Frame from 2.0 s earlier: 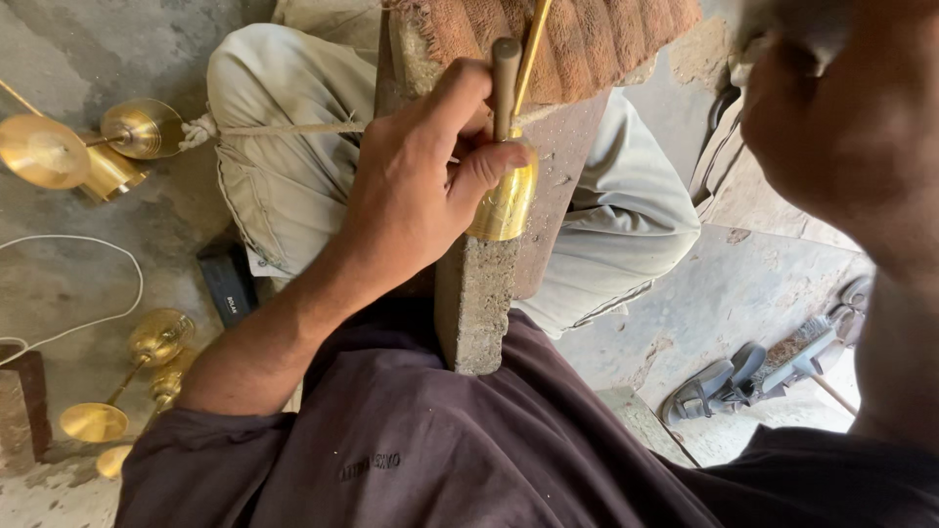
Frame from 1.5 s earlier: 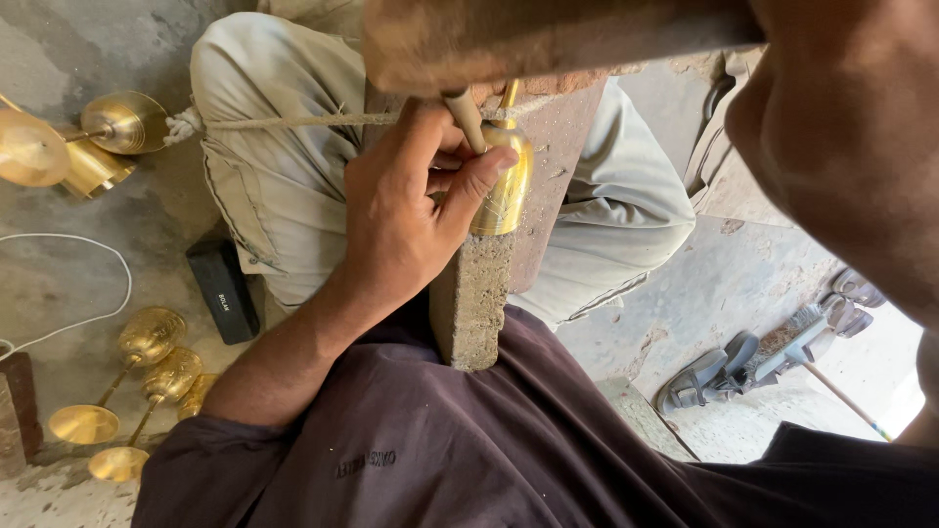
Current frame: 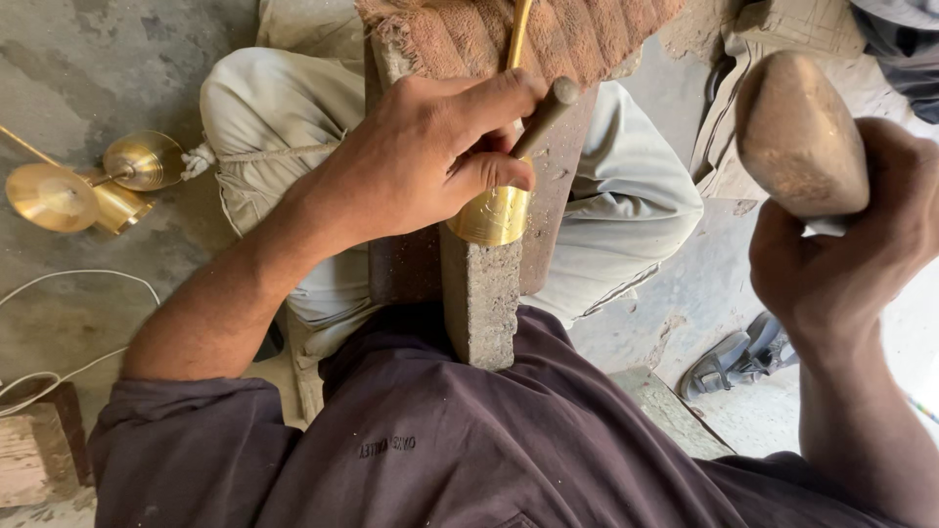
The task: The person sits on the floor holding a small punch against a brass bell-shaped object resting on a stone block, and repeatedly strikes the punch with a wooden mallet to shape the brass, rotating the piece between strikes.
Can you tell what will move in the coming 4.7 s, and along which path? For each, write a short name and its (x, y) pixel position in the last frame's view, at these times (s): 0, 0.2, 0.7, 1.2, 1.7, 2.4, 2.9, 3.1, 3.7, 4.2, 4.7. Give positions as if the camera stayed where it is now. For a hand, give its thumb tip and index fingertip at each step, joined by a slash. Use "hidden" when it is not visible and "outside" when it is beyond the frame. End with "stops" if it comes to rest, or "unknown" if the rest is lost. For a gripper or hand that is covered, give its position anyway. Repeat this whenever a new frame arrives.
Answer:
metal punch: (538, 126) (553, 124) (553, 143) (507, 134) (448, 144) (520, 166) (420, 189) (431, 190) (613, 146) (616, 193) (595, 234)
wooden mallet: (807, 144) (867, 123) (834, 123) (668, 69) (582, 49) (709, 160) (542, 154) (561, 154) (691, 237) (661, 221) (675, 292)
engraved brass goblet: (494, 198) (494, 198) (494, 198) (494, 198) (494, 198) (494, 198) (500, 212) (506, 219) (535, 230) stops
left hand: (539, 180)/(536, 120) (543, 181)/(545, 118) (539, 181)/(546, 132) (520, 186)/(496, 140) (491, 181)/(462, 156) (508, 182)/(514, 157) (451, 213)/(432, 186) (455, 221)/(433, 196) (586, 190)/(615, 126) (581, 205)/(607, 172) (569, 214)/(576, 219)
right hand: (804, 186)/(848, 140) (789, 163)/(848, 95) (771, 147)/(815, 98) (773, 108)/(780, 36) (725, 43)/(707, 6) (808, 188)/(786, 154) (495, 254)/(540, 182) (516, 243)/(523, 163) (636, 258)/(663, 237) (638, 261)/(670, 247) (601, 280)/(641, 269)

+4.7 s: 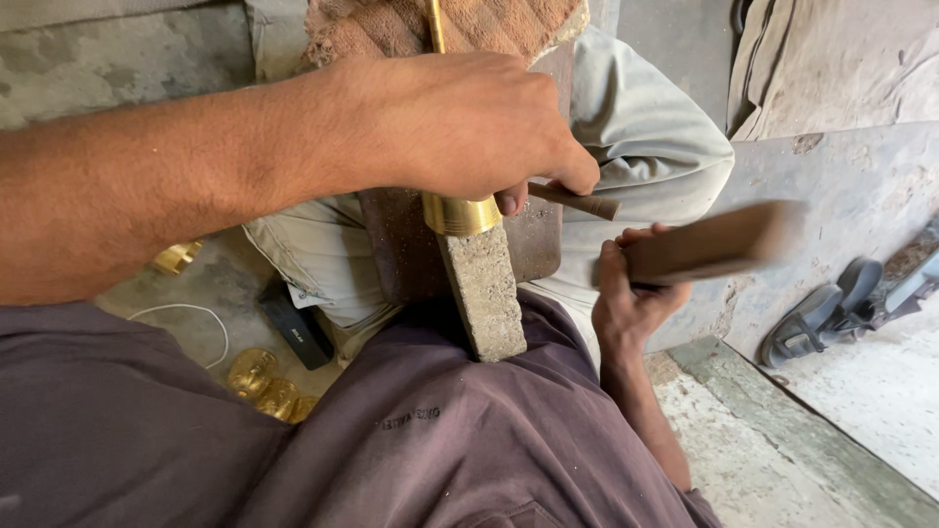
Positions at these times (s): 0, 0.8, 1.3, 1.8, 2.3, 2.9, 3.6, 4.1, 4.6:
metal punch: (565, 198) (527, 142) (521, 146) (542, 161) (540, 218) (469, 121) (508, 74) (521, 71) (513, 70)
wooden mallet: (697, 246) (664, 156) (717, 213) (798, 194) (625, 240) (660, 208) (737, 78) outside (709, 4)
left hand: (533, 182)/(543, 186) (503, 166)/(513, 125) (495, 169)/(513, 139) (505, 165)/(542, 148) (494, 197)/(542, 201) (477, 166)/(499, 144) (524, 123)/(504, 60) (532, 121)/(526, 70) (527, 117)/(530, 62)
right hand: (613, 246)/(656, 227) (695, 200)/(717, 171) (692, 222)/(719, 195) (695, 225)/(725, 201) (626, 242)/(654, 229) (637, 243)/(665, 217) (656, 153)/(683, 100) (684, 36)/outside (665, 44)/outside

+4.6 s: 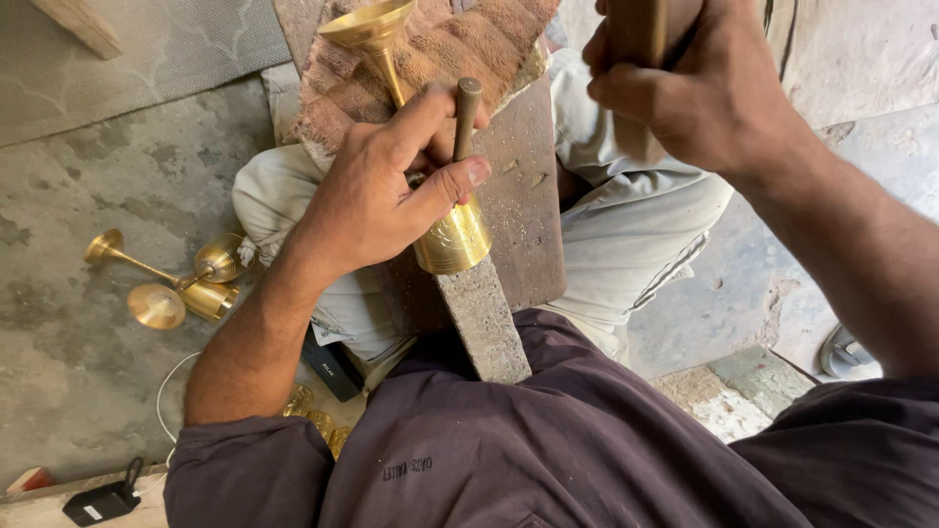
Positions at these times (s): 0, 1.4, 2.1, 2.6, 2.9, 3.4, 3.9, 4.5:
metal punch: (464, 129) (462, 153) (454, 172) (457, 170) (456, 165) (452, 172) stops
wooden mallet: (646, 44) (629, 57) (496, 106) (508, 100) (519, 74) (523, 83) (527, 78) (552, 72)
left hand: (482, 168)/(479, 120) (476, 190)/(462, 157) (474, 195)/(471, 153) (472, 205)/(455, 187) (468, 207)/(447, 187) (468, 209)/(469, 170) stops
right hand: (612, 84)/(605, 37) (601, 111)/(591, 67) (602, 121)/(591, 63) (616, 111)/(599, 64) (607, 119)/(599, 61) (619, 121)/(609, 76) (614, 118)/(603, 80) (615, 128)/(601, 73)

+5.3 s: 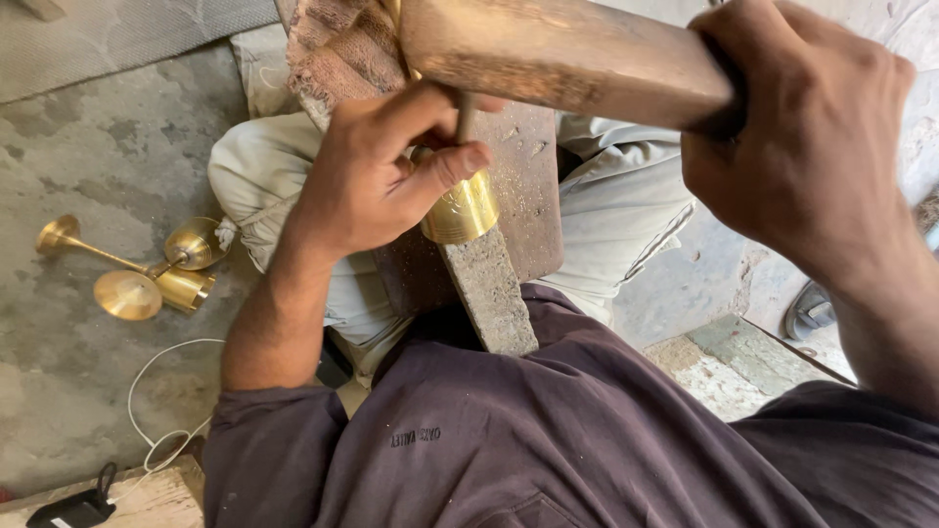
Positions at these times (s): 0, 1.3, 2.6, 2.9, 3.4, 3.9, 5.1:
metal punch: (465, 120) (462, 140) hidden (462, 153) (461, 147) (266, 170) (463, 103)
wooden mallet: (594, 62) (657, 31) (492, 103) (498, 65) (512, 57) (781, 57) outside
left hand: (485, 161)/(472, 127) (486, 180)/(476, 137) (483, 183)/(479, 134) (482, 193)/(479, 150) (483, 191)/(486, 140) (306, 171)/(283, 156) (489, 157)/(460, 128)
right hand: (705, 96)/(713, 48) (611, 90)/(610, 59) (626, 79)/(602, 36) (626, 34)/(609, 8) (659, 57)/(636, 17) (710, 139)/(748, 90) (727, 1)/outside

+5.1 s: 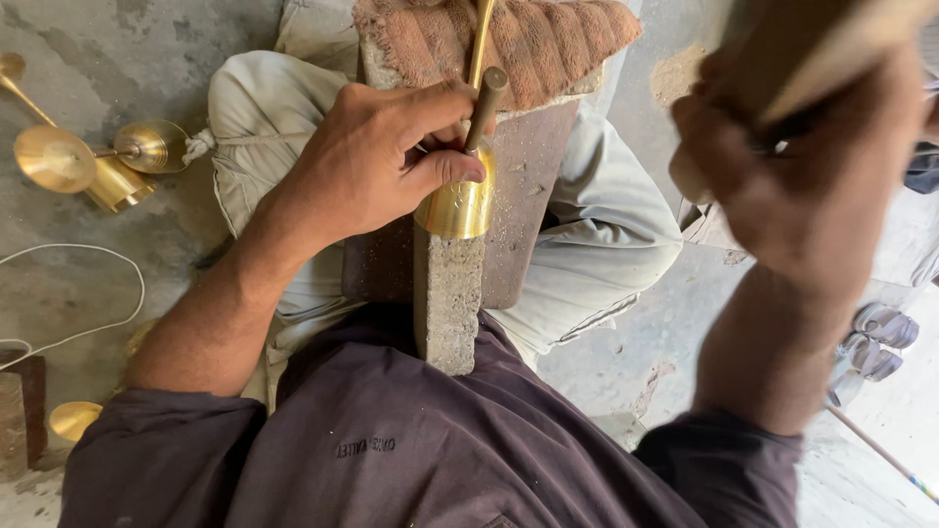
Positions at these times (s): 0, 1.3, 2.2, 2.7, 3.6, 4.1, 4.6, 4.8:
metal punch: (483, 114) (472, 122) (464, 126) (485, 94) (530, 113) (529, 113) (526, 119) (524, 122)
wooden mallet: (800, 66) (650, 40) (549, 69) (662, 87) (753, 100) (728, 115) (711, 115) (742, 129)
left hand: (486, 172)/(471, 136) (476, 176)/(463, 137) (469, 175)/(463, 135) (487, 160)/(484, 108) (512, 164)/(515, 106) (509, 162)/(515, 108) (506, 167)/(515, 114) (502, 172)/(518, 116)
right hand: (719, 128)/(775, 64) (632, 85)/(642, 23) (680, 123)/(677, 89) (676, 153)/(703, 108) (693, 169)/(742, 86) (696, 184)/(743, 111) (727, 196)/(756, 131) (753, 204)/(776, 146)

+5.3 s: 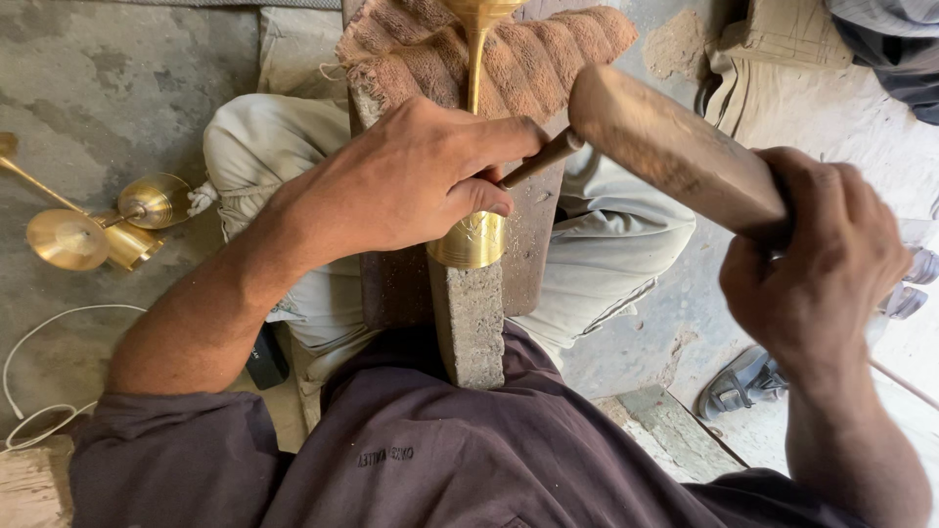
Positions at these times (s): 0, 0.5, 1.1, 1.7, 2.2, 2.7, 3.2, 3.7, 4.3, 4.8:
metal punch: (537, 161) (498, 145) (498, 147) (426, 130) (364, 208) (553, 145) (540, 137) (535, 136) (523, 137) (516, 147)
wooden mallet: (693, 158) (810, 108) (831, 63) (723, 127) (687, 270) (737, 202) (760, 90) (822, 101) (749, 81) (675, 87)
left hand: (518, 205)/(526, 156) (491, 200)/(488, 148) (491, 204)/(483, 152) (456, 180)/(443, 152) (400, 230)/(384, 204) (555, 189)/(541, 142) (543, 187)/(528, 142) (541, 186)/(520, 145) (532, 188)/(511, 145) (529, 192)/(503, 157)
right hand: (767, 213)/(772, 169) (732, 172)/(778, 88) (719, 132)/(778, 39) (793, 170)/(802, 115) (642, 291)/(663, 275) (677, 257)/(707, 226) (805, 147)/(803, 77) (834, 129)/(808, 94) (816, 133)/(803, 122) (810, 134)/(822, 70)

